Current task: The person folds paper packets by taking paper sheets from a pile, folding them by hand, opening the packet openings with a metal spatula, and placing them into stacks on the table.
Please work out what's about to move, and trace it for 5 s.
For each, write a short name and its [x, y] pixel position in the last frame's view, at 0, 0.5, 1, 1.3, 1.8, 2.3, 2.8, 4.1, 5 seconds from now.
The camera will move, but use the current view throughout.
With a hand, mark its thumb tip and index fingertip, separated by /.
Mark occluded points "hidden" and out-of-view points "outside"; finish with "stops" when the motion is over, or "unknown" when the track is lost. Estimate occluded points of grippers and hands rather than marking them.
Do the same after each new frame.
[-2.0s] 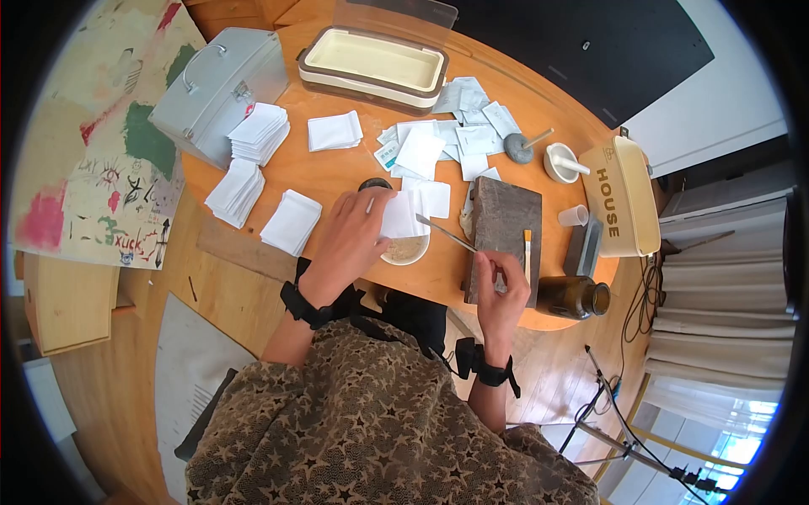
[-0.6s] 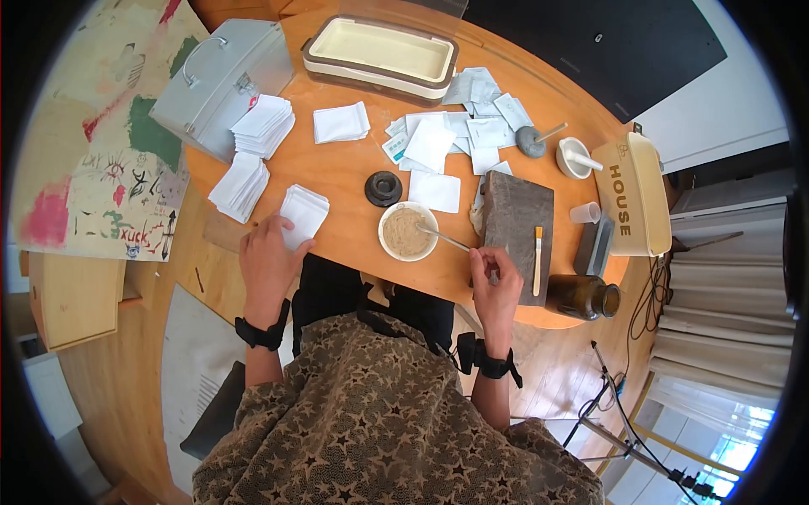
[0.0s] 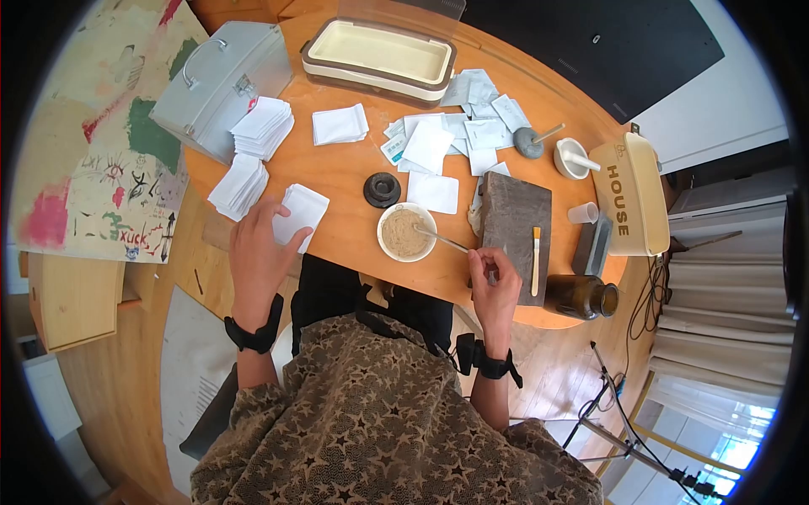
white paper packet: [301, 212] [298, 231] [298, 231] [298, 231] [298, 231] [298, 231] [298, 231] [298, 231] hidden
white paper packet: [339, 125] [339, 125] [339, 125] [350, 123] [351, 117] [377, 186] [401, 225] [408, 221] [300, 214]
left hand: [302, 231]/[280, 214] [312, 215]/[295, 197] [328, 139]/[325, 118] [329, 145]/[333, 121] [333, 141]/[335, 114] [355, 210]/[360, 169] [376, 248]/[384, 207] [386, 246]/[391, 202] [299, 241]/[280, 216]
right hand: [473, 253]/[478, 258] [474, 255]/[478, 259] [477, 259]/[481, 264] [480, 263]/[484, 267] [479, 261]/[483, 266] [490, 260]/[492, 264] [487, 259]/[490, 264] [487, 259]/[490, 262] [479, 254]/[482, 260]

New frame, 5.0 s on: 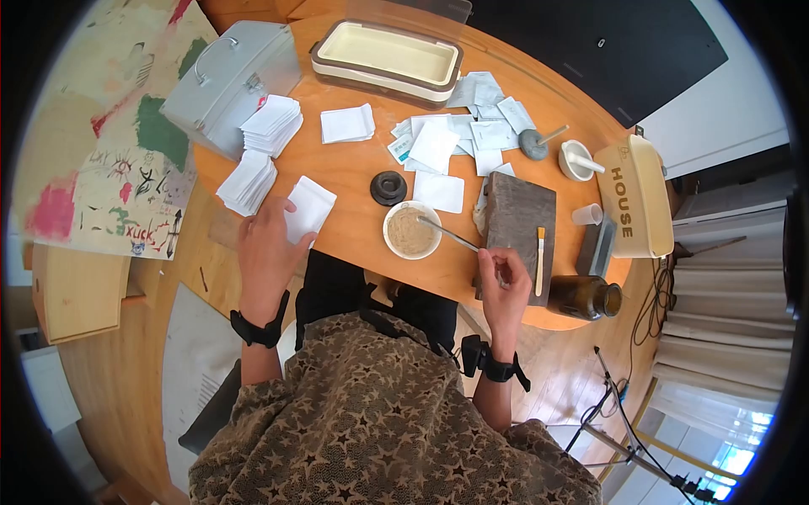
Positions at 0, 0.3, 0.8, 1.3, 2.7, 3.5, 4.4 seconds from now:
left hand: [306, 236]/[287, 210] [310, 242]/[291, 224] [313, 241]/[294, 232] [305, 239]/[290, 231] [267, 200]/[270, 208] [342, 135]/[340, 115] [339, 141]/[339, 117]

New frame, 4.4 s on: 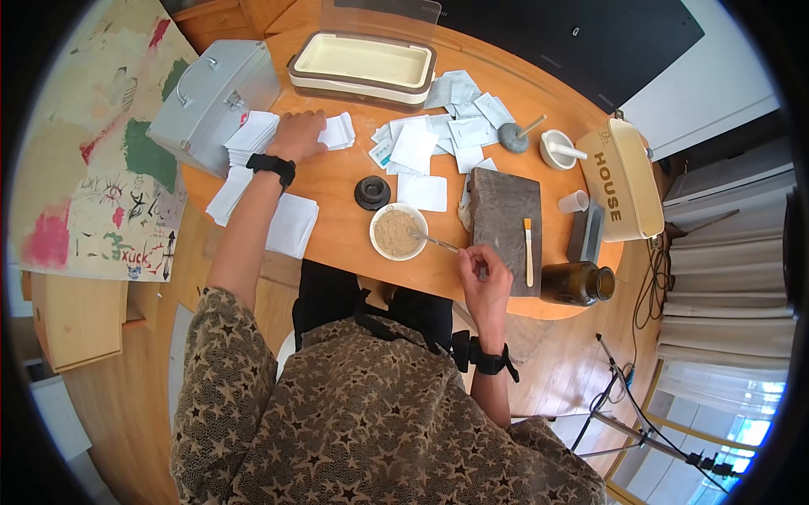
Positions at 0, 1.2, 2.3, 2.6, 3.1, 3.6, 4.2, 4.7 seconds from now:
white paper packet: [335, 131] [336, 143] [377, 223] [386, 226] [323, 206] [289, 220] stops
left hand: [321, 151]/[320, 127] [325, 171]/[320, 136] [365, 252]/[365, 209] [374, 255]/[375, 211] [327, 242]/[311, 201] [295, 242]/[270, 224] [297, 247]/[276, 230] [297, 245]/[277, 227]

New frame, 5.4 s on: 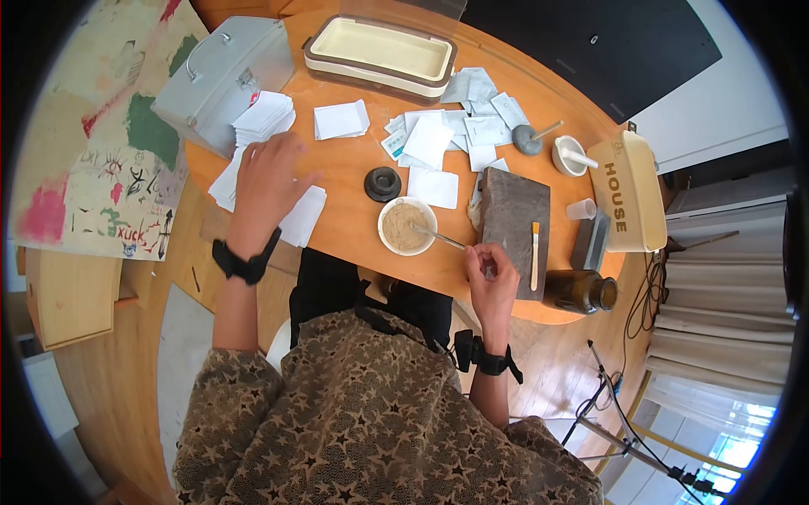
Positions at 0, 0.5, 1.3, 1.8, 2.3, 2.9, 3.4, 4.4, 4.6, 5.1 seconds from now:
metal spatula: [445, 239] [446, 241] [457, 237] [456, 231] [456, 232] [456, 239] [460, 226] [444, 236] stops
white paper packet: [340, 120] [349, 118] [371, 146] [401, 211] [407, 211] [415, 212] [340, 193] [301, 211] stops
left hand: [310, 173]/[298, 147] [331, 137]/[330, 115] [348, 168]/[354, 138] [373, 231]/[382, 198] unknown
right hand: [470, 250]/[474, 255] [472, 253]/[476, 259] [485, 252]/[487, 259] [490, 250]/[490, 257] [488, 249]/[487, 258] [477, 253]/[479, 250] [493, 249]/[493, 253] [470, 248]/[473, 253] stops

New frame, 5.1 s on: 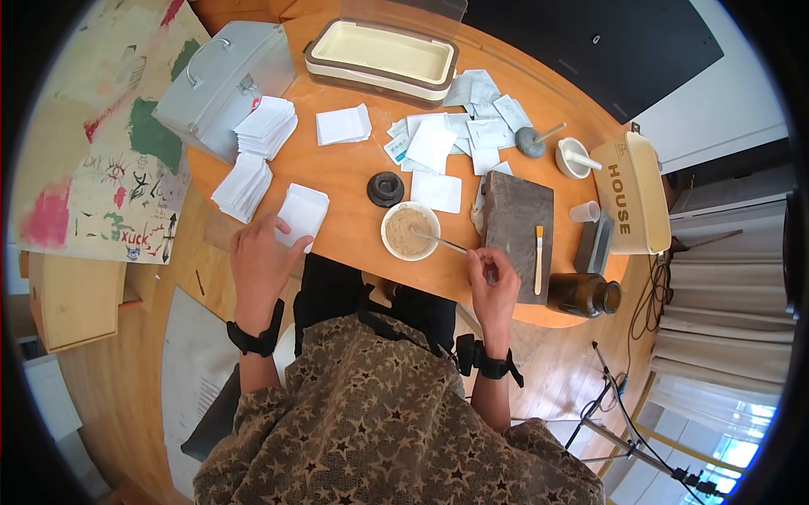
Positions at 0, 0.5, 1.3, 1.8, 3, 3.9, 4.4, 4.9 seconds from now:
metal spatula: [447, 242] hidden hidden [453, 249] [466, 239] [460, 239] [461, 241] [466, 233]
white paper packet: [343, 125] [343, 125] [350, 123] [349, 123] [389, 186] [408, 219] [419, 218] [410, 217]
left hand: [305, 242]/[281, 232] [301, 211]/[278, 200] [332, 141]/[332, 121] [332, 140]/[332, 119] [365, 212]/[371, 184] [383, 245]/[389, 212] [397, 244]/[407, 196] [392, 246]/[394, 198]

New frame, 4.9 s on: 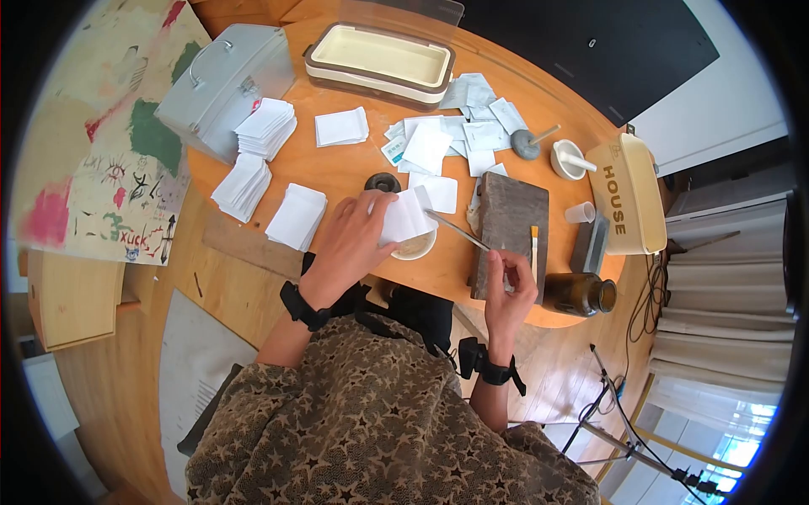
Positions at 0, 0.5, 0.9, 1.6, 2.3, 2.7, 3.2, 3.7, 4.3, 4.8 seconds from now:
metal spatula: [461, 232] [452, 230] [448, 233] [444, 236] [444, 240] [443, 242] [444, 243] [445, 245] [449, 246] [452, 248]
white paper packet: [406, 216] [301, 210] [300, 217] stops
left hand: [389, 245]/[390, 197] [304, 239]/[282, 216] [306, 246]/[286, 235] [308, 245]/[287, 237] [307, 244]/[286, 237] [301, 244]/[282, 235] [284, 198]/[270, 196] [315, 127]/[304, 131] [333, 145]/[331, 126] [332, 144]/[330, 126]
right hand: [492, 254]/[493, 256] [485, 251]/[486, 256] [480, 252]/[481, 257] [471, 249]/[474, 255] stops

